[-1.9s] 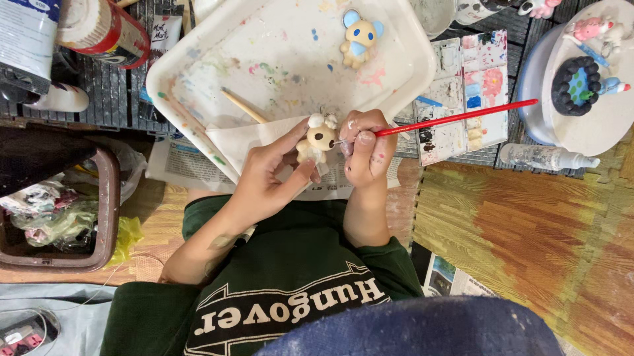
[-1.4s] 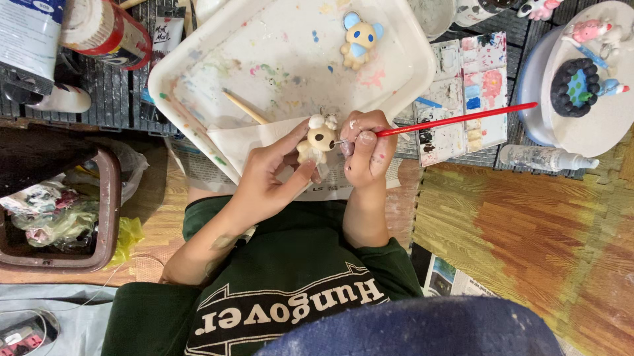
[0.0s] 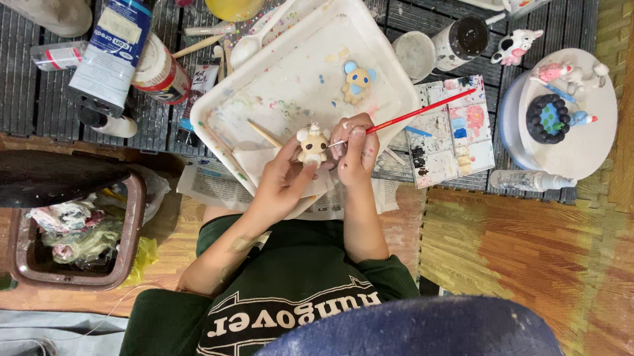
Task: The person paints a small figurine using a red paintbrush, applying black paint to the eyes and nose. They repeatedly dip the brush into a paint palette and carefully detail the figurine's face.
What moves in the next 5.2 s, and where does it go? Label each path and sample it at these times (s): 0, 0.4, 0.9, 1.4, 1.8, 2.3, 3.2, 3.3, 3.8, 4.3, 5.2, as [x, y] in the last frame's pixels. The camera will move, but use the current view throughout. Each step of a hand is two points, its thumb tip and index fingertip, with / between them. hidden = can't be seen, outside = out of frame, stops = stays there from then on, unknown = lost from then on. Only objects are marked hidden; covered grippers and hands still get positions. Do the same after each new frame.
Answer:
red paintbrush: [402, 118] [403, 122] [407, 124] [408, 123] [409, 124] [409, 122] [410, 123] [410, 124] [410, 123] [409, 124] [409, 129]
right hand: [360, 128]/[347, 135] [360, 132]/[345, 135] [359, 134]/[345, 133] [360, 134]/[346, 132] [360, 133]/[348, 131] [365, 132]/[351, 132] [361, 133]/[347, 133] [362, 133]/[347, 133] [363, 131]/[350, 131] [362, 134]/[347, 138] [378, 132]/[363, 131]

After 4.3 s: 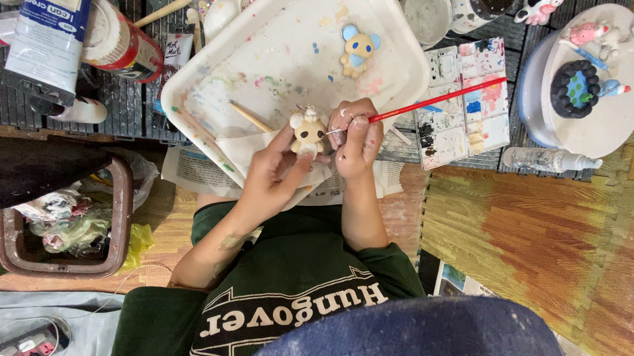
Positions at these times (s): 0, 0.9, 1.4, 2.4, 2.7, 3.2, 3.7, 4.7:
cream figurine with white ears: [308, 133] [307, 131] [306, 130] [303, 128] [304, 127] [304, 128] [305, 125] [257, 65]
red paintbrush: [415, 106] [415, 113] [400, 117] [406, 99] [406, 98] [411, 110] [421, 114] [402, 143]
left hand: [311, 158]/[312, 123] [307, 155]/[307, 124] [306, 152]/[305, 116] [302, 150]/[299, 108] [303, 150]/[298, 106] [304, 150]/[299, 106] [303, 149]/[298, 108] [266, 90]/[263, 57]
right hand: [361, 119]/[344, 123] [380, 117]/[363, 115] [358, 110]/[358, 106] [342, 119]/[333, 119] [342, 119]/[332, 120] [346, 121]/[335, 120] [356, 113]/[344, 113] [379, 110]/[374, 104]

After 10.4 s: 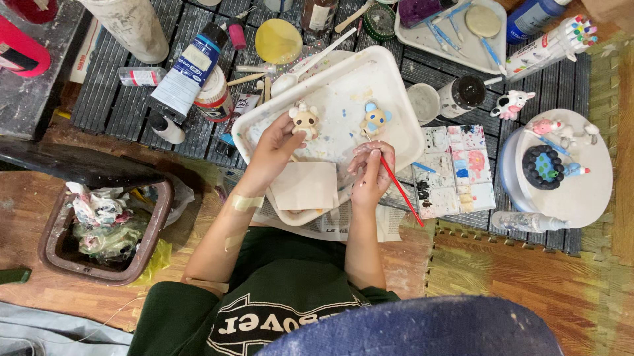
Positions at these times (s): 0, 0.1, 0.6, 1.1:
cream figurine with white ears: [303, 121] [303, 120] [309, 143] [329, 166]
red paintbrush: [393, 178] [393, 178] [411, 173] [397, 193]
left hand: [303, 135]/[306, 112] [302, 134]/[305, 111] [310, 159]/[305, 127] [329, 181]/[329, 149]
right hand: [377, 151]/[371, 147] [377, 151]/[370, 147] [389, 152]/[389, 151] [357, 184]/[360, 179]

